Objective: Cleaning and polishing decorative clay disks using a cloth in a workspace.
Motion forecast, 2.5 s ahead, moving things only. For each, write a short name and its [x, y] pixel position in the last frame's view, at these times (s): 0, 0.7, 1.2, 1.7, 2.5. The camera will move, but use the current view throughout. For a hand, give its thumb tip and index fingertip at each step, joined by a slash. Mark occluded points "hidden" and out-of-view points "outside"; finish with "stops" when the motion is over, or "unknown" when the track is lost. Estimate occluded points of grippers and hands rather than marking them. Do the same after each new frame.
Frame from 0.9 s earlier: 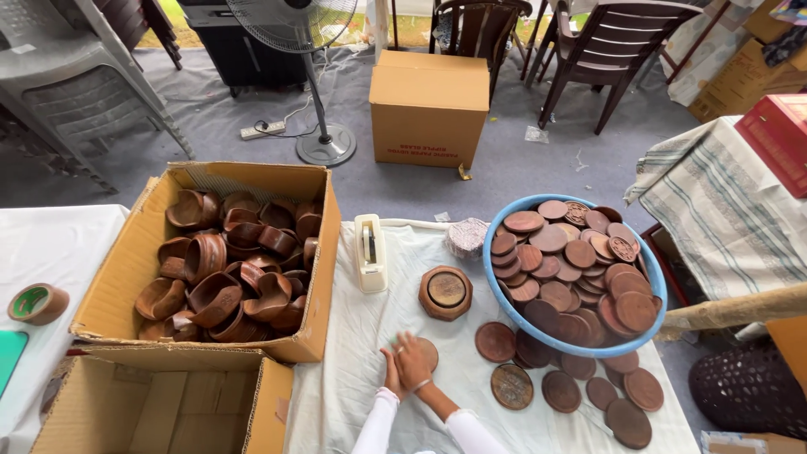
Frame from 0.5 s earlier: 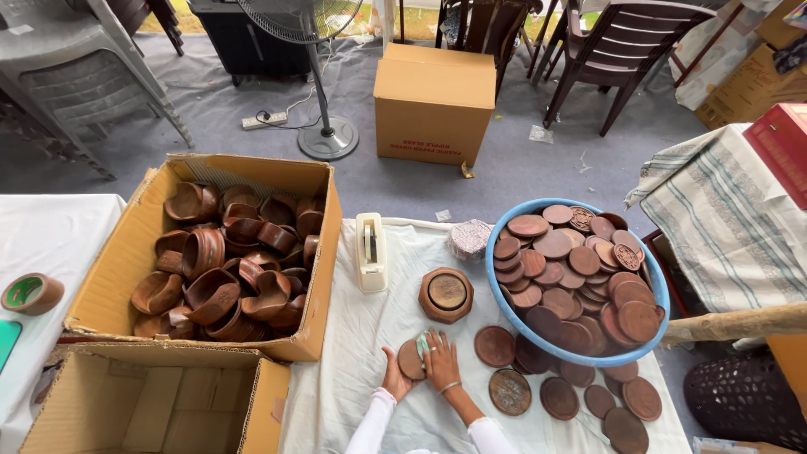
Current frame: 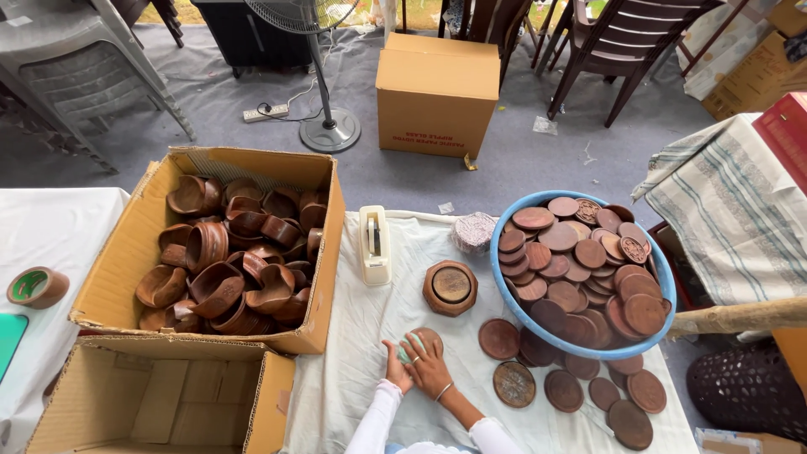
small green cloth: [403, 356] [410, 361] [415, 349] [420, 333] [422, 332]
left hand: [381, 338]/[416, 334] [382, 340]/[420, 334] [384, 338]/[422, 330] [398, 340]/[424, 337] [394, 340]/[426, 337]
right hand: [406, 364]/[401, 340] [414, 369]/[407, 346] [419, 359]/[418, 333] [416, 340]/[421, 318] [417, 340]/[424, 319]

